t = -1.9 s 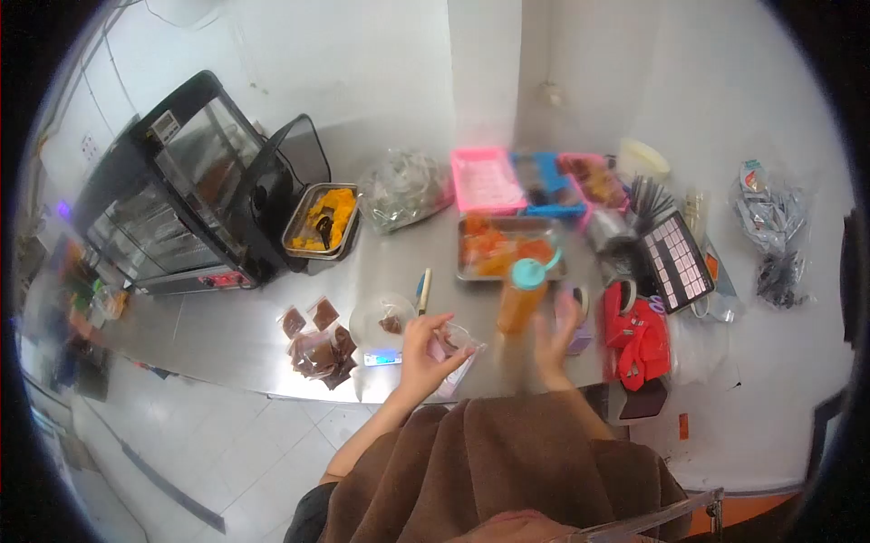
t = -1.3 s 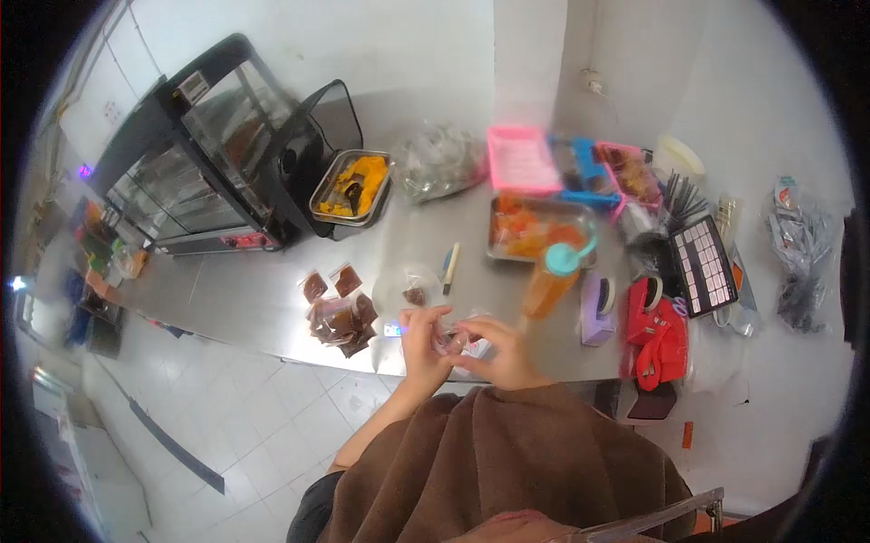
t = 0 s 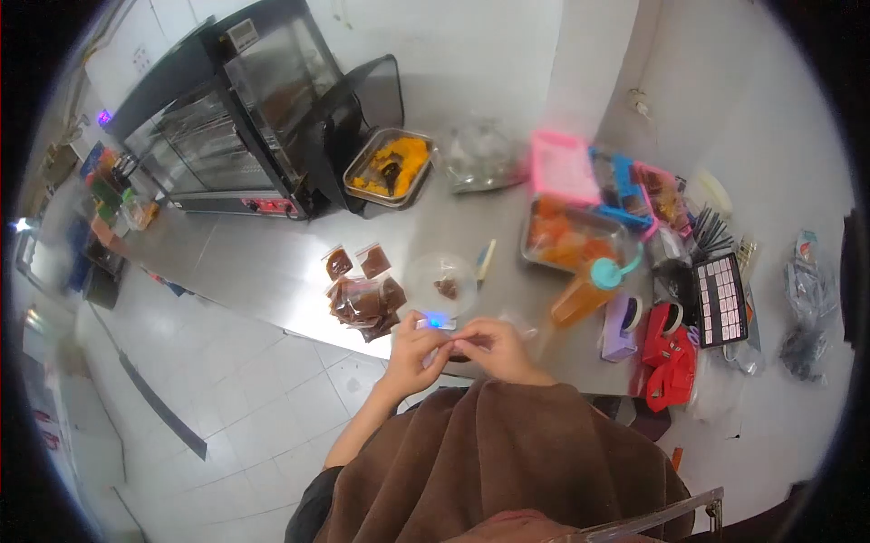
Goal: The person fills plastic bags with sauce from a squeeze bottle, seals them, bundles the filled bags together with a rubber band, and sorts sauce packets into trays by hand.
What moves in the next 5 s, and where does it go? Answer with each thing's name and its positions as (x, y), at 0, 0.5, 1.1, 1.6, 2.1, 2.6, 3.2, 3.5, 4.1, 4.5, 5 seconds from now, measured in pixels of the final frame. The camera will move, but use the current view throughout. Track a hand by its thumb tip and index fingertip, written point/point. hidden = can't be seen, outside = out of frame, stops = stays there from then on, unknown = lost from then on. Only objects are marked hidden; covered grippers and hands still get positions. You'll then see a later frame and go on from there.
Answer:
small zip bag of brown sauce: (458, 352) (411, 337) (430, 302) (429, 307) (432, 328) (431, 345) (383, 272) (382, 264) (382, 264) (386, 265) (359, 259)
left hand: (449, 345)/(447, 346) (374, 324)/(373, 327) (402, 302)/(394, 278) (399, 311)/(401, 307) (392, 323)/(394, 321) (403, 350)/(404, 347) (417, 312)/(404, 282) (478, 317)/(475, 295) (373, 344)/(351, 327) (335, 319)/(333, 315) (297, 326)/(303, 315)
right hand: (460, 342)/(455, 339) (434, 305)/(437, 305) (424, 292)/(425, 287) (414, 308)/(418, 291) (427, 317)/(420, 317) (417, 349)/(438, 354) (449, 357)/(456, 346) (486, 341)/(494, 324) (497, 295)/(507, 269) (387, 255)/(393, 240) (358, 255)/(356, 252)

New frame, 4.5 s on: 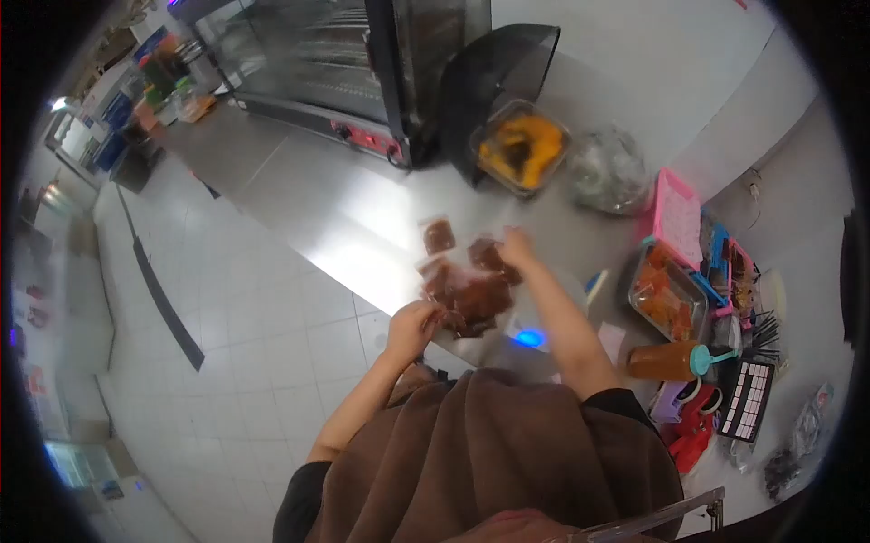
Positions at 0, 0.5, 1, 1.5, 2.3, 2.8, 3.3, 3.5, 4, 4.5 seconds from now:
left hand: (440, 317)/(439, 311) (384, 306)/(395, 296) (389, 310)/(395, 303) (384, 310)/(391, 304) (384, 320)/(391, 308) (381, 318)/(387, 305) (375, 317)/(384, 304) (374, 311)/(383, 302) (374, 314)/(384, 303) (376, 322)/(383, 306)
right hand: (496, 246)/(505, 231) (478, 244)/(476, 240) (427, 286)/(422, 278) (506, 273)/(506, 274) (489, 278)/(487, 273) (388, 309)/(390, 296) (480, 284)/(479, 279) (475, 295)/(475, 292) (467, 283)/(471, 279) (461, 267)/(464, 265)

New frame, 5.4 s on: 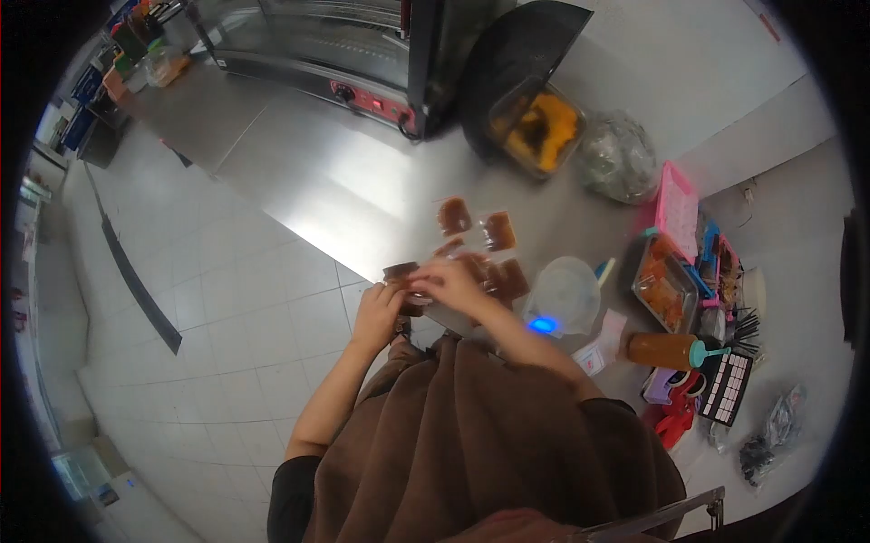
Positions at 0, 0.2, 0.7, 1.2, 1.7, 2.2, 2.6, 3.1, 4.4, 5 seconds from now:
right hand: (419, 286)/(418, 277) (455, 259)/(460, 246) (478, 256)/(482, 255) (473, 265)/(471, 259) (413, 285)/(408, 281) (480, 268)/(478, 257) (500, 286)/(500, 282) (494, 285)/(494, 277) (412, 293)/(411, 287) (474, 266)/(472, 250)

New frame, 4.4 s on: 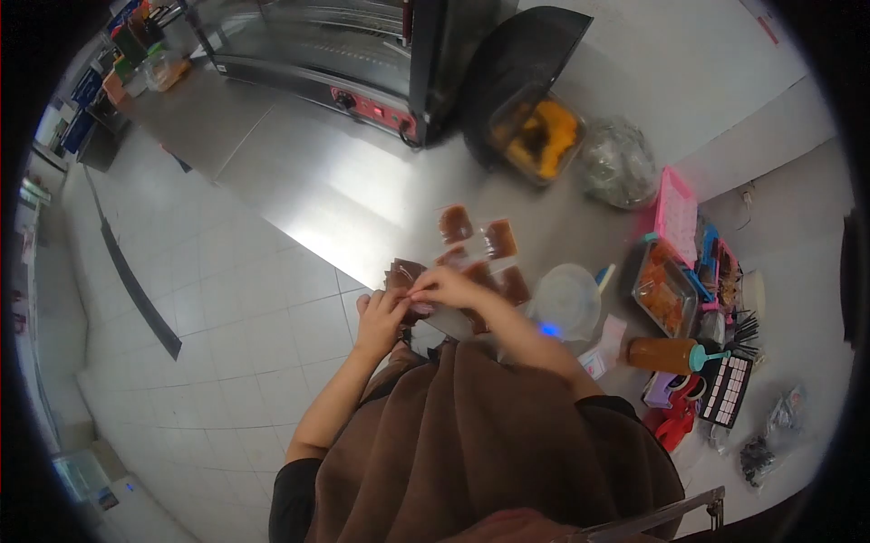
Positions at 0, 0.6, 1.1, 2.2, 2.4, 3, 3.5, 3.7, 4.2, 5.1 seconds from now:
right hand: (415, 302)/(413, 296) (476, 274)/(474, 258) (491, 281)/(489, 277) (471, 278)/(472, 273) (437, 249)/(439, 245) (475, 268)/(467, 259) (519, 312)/(515, 310) (501, 291)/(500, 289) (505, 307)/(506, 304) (492, 309)/(487, 301)

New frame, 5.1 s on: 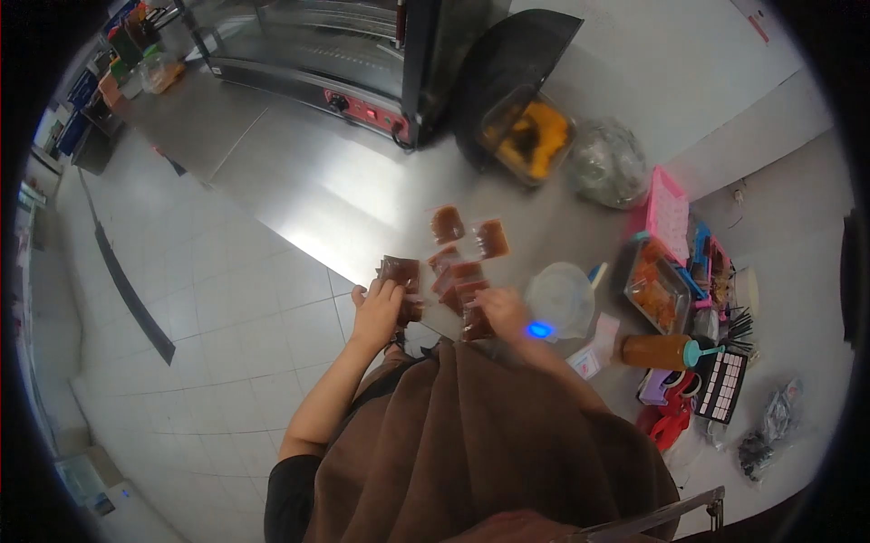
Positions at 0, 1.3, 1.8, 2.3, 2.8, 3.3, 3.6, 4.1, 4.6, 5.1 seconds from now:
right hand: (485, 308)/(480, 300) (472, 285)/(468, 278) (410, 266)/(410, 262) (406, 291)/(395, 279) (427, 281)/(419, 270) (482, 266)/(480, 262) (501, 237)/(497, 235) (494, 233)/(493, 229) (454, 292)/(450, 289) (478, 303)/(472, 304)

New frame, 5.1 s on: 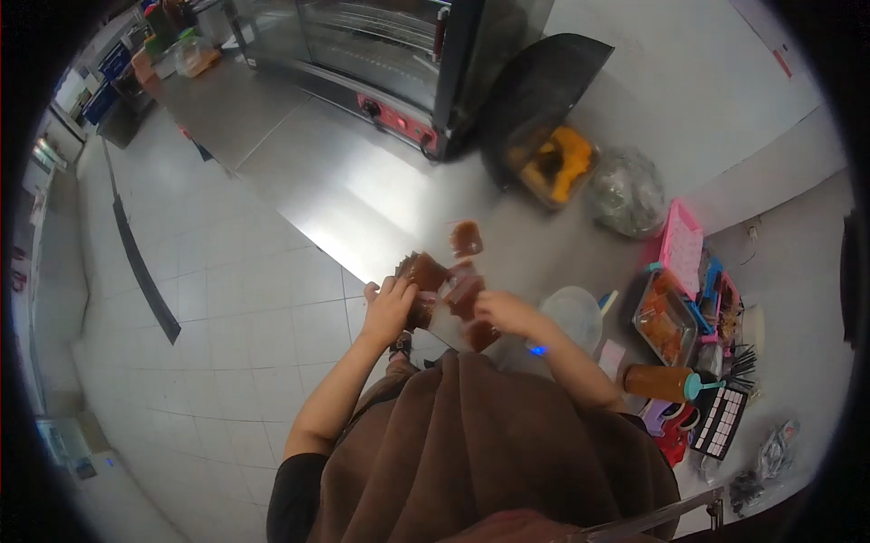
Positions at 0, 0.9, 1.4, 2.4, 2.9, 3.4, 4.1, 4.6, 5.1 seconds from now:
stack of filled sauce bags: (423, 286) (423, 286) (421, 287) (424, 278) (429, 278) (420, 271) stops
right hand: (489, 319)/(483, 319) (474, 302)/(467, 303) (466, 300)/(459, 298) (424, 283)/(424, 278) (469, 273)/(471, 264) (462, 270)/(457, 262) (477, 251)/(473, 249) (461, 237)/(457, 223) (466, 238)/(464, 229)

